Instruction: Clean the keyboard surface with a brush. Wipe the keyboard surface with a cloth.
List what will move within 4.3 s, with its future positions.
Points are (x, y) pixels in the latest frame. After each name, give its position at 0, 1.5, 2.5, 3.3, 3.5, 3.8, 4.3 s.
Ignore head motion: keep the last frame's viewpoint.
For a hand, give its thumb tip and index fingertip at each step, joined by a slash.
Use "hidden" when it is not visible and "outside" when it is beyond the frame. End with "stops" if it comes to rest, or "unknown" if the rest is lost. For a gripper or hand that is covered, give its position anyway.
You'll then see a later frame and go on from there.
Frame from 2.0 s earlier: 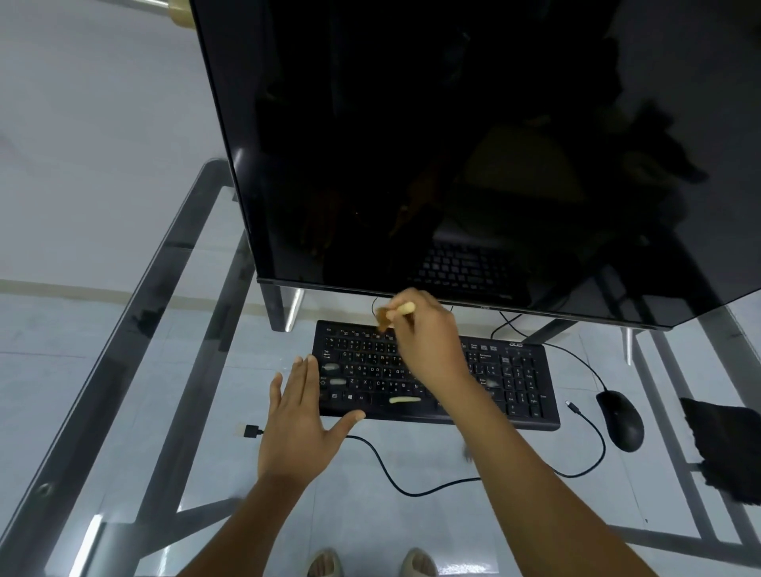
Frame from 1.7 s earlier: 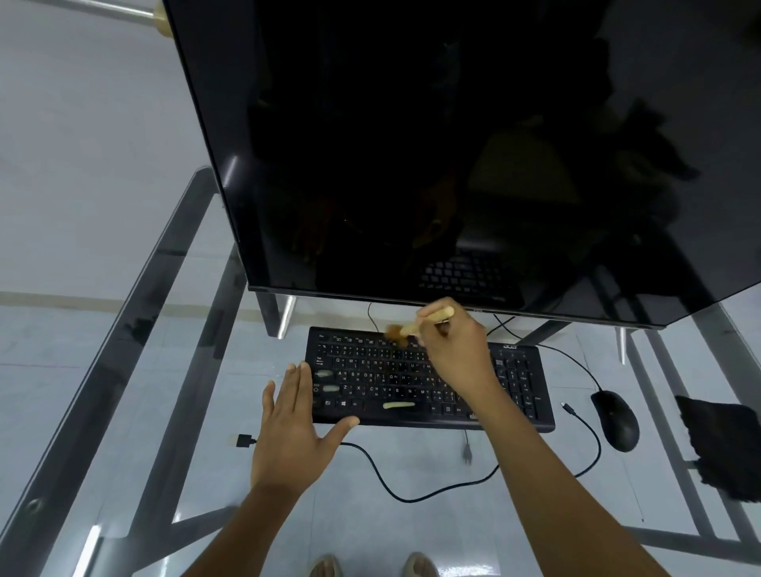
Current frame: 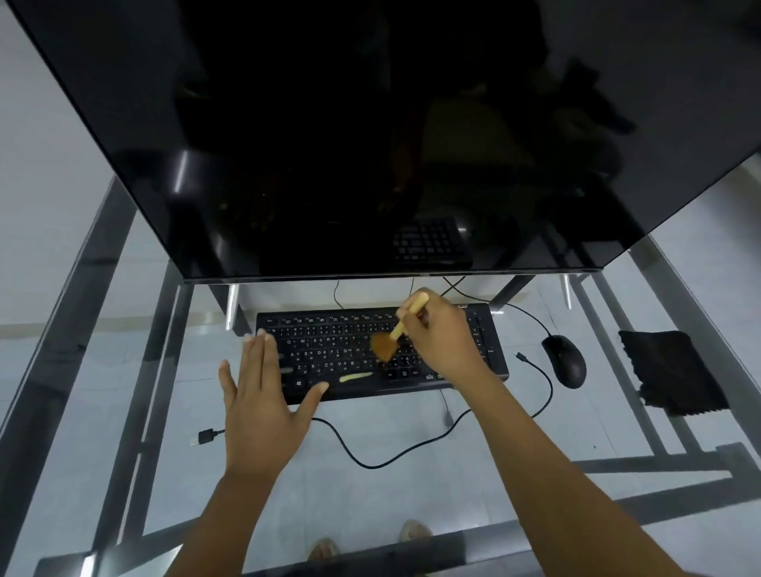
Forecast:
small brush with yellow handle: (401, 326) (496, 327) (556, 340) (611, 378) stops
black cleaning cloth: (672, 371) (672, 371) (672, 371) (675, 355) (664, 356) (676, 357) (538, 293)
left hand: (322, 383)/(268, 337) (435, 384)/(402, 333) (528, 346)/(498, 307) (655, 340)/(640, 323) (653, 342)/(634, 331) (676, 340)/(668, 339) (516, 249)/(507, 253)
right hand: (404, 312)/(404, 316) (505, 310)/(504, 319) (574, 357)/(571, 357) (680, 362)/(686, 356) (653, 362)/(673, 355) (663, 361)/(672, 344) (545, 291)/(542, 269)

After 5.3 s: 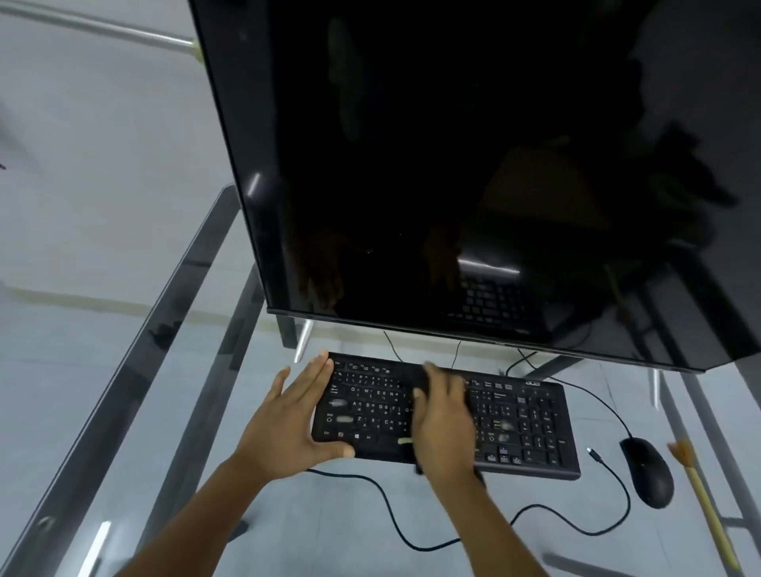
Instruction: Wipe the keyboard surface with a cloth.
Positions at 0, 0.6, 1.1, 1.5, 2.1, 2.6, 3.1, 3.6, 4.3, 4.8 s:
black cleaning cloth: (416, 399) (362, 428) (387, 431) (386, 424) (392, 389) (368, 404) (350, 481) (350, 491) (425, 430) (399, 402)
left hand: (358, 449)/(332, 356) (356, 447)/(330, 358) (352, 453)/(328, 356) (353, 449)/(329, 357) (355, 450)/(326, 354) (349, 449)/(322, 353) (351, 457)/(329, 362) (352, 467)/(329, 362) (354, 453)/(331, 359) (353, 446)/(327, 357)
right hand: (418, 387)/(427, 362) (367, 420)/(363, 397) (376, 410)/(389, 413) (390, 384)/(391, 381) (330, 375)/(344, 384) (306, 404)/(324, 416) (319, 448)/(353, 448) (333, 479)/(340, 470) (446, 385)/(438, 363) (417, 364)/(409, 347)

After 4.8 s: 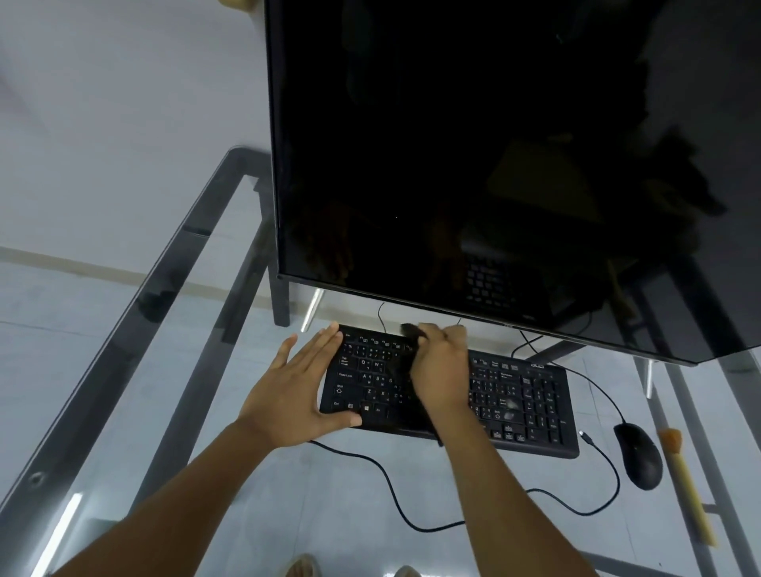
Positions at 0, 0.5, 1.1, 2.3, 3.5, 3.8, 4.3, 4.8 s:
black cleaning cloth: (408, 378) (399, 373) (360, 427) (440, 417) (478, 428) (521, 399) (524, 402) (480, 392)
left hand: (364, 417)/(339, 328) (360, 416)/(339, 332) (361, 421)/(338, 333) (388, 387)/(372, 324) (449, 397)/(438, 354) stops
right hand: (427, 342)/(419, 324) (336, 362)/(339, 361) (342, 373)/(358, 384) (438, 389)/(434, 379) (495, 401)/(484, 374) (544, 376)/(542, 364) (553, 378)/(546, 366) (493, 374)/(487, 358)

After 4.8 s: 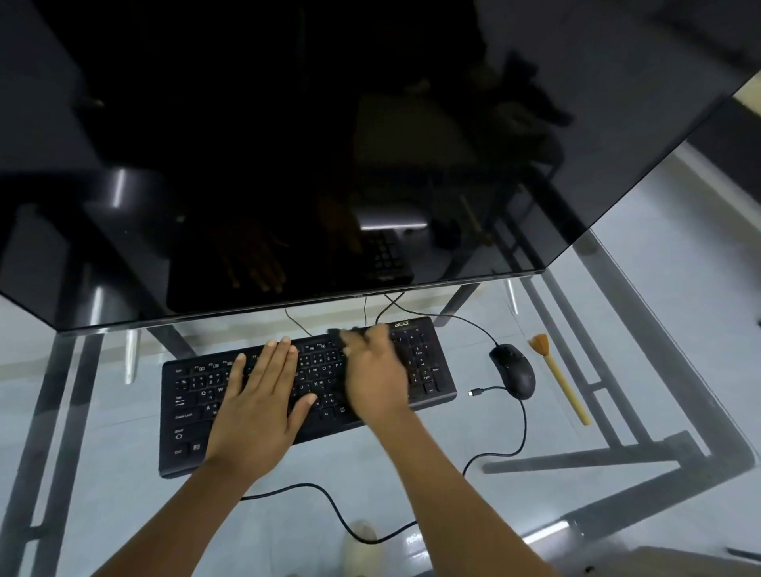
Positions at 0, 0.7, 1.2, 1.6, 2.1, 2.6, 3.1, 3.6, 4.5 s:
black cleaning cloth: (346, 371) (425, 390) (418, 406) (403, 384) (388, 362) (407, 384) (378, 422) (371, 443) (344, 372)
left hand: (309, 393)/(289, 350) (310, 392)/(290, 350) (309, 392)/(288, 350) (306, 393)/(288, 351) (306, 393)/(287, 350) (235, 387)/(210, 348) (196, 402)/(183, 356) stops
right hand: (352, 349)/(346, 334) (438, 347)/(439, 334) (357, 370)/(365, 376) unknown

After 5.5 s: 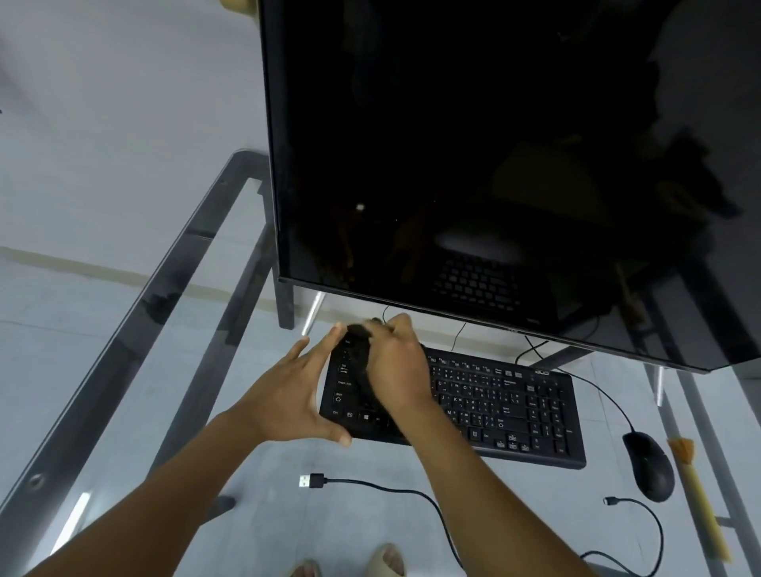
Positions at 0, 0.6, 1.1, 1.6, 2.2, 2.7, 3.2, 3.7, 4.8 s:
black cleaning cloth: (358, 366) (344, 387) (333, 399) (388, 377) (492, 438) (545, 418) (567, 443) (539, 404) (333, 389)
left hand: (355, 440)/(338, 322) (361, 438)/(346, 324) (351, 438)/(344, 326) (354, 447)/(345, 329) (471, 414)/(461, 375) (462, 419)/(459, 379) (461, 419)/(459, 378) (462, 420)/(458, 381) (344, 432)/(336, 331)
right hand: (369, 338)/(364, 322) (351, 383)/(340, 363) (326, 395)/(331, 399) (398, 367)/(387, 352) (483, 408)/(485, 403) (540, 402)/(529, 379) (583, 440)/(586, 410) (547, 393)/(541, 363) (322, 396)/(316, 387)

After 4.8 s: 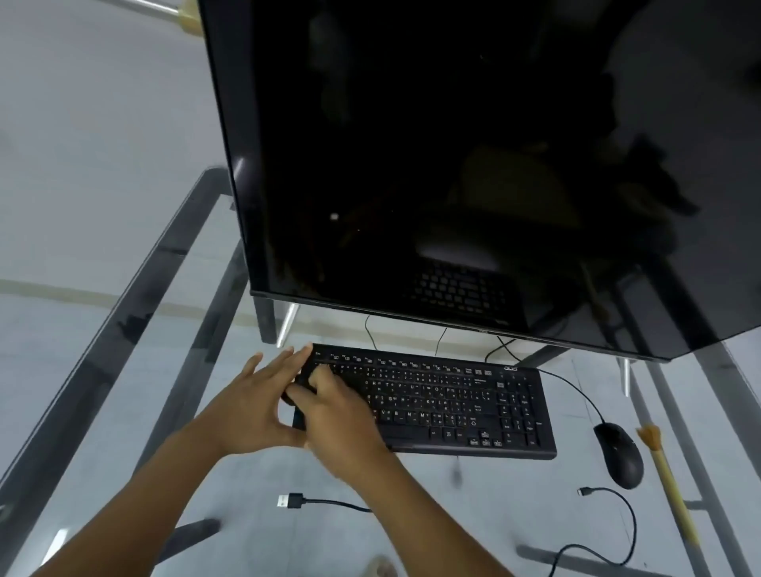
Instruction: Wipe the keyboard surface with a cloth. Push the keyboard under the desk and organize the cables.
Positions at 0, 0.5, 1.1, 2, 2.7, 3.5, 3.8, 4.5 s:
black cleaning cloth: (304, 399) (358, 416) (349, 453) outside (696, 466) (709, 473) stops
black keyboard: (424, 402) (424, 402) (424, 402) (424, 402) (424, 402) (419, 400) (416, 402) (408, 356)
left hand: (319, 441)/(309, 341) (317, 447)/(309, 344) (324, 453)/(306, 345) outside (707, 472)/(706, 434) (377, 407)/(341, 367) (316, 417)/(307, 425) (309, 352)/(310, 354)
right hand: (296, 406)/(290, 398) (372, 403)/(352, 372) (362, 433)/(364, 421) outside (739, 479)/(738, 460) (527, 425)/(541, 404) (534, 428)/(540, 429) (510, 375)/(515, 379)

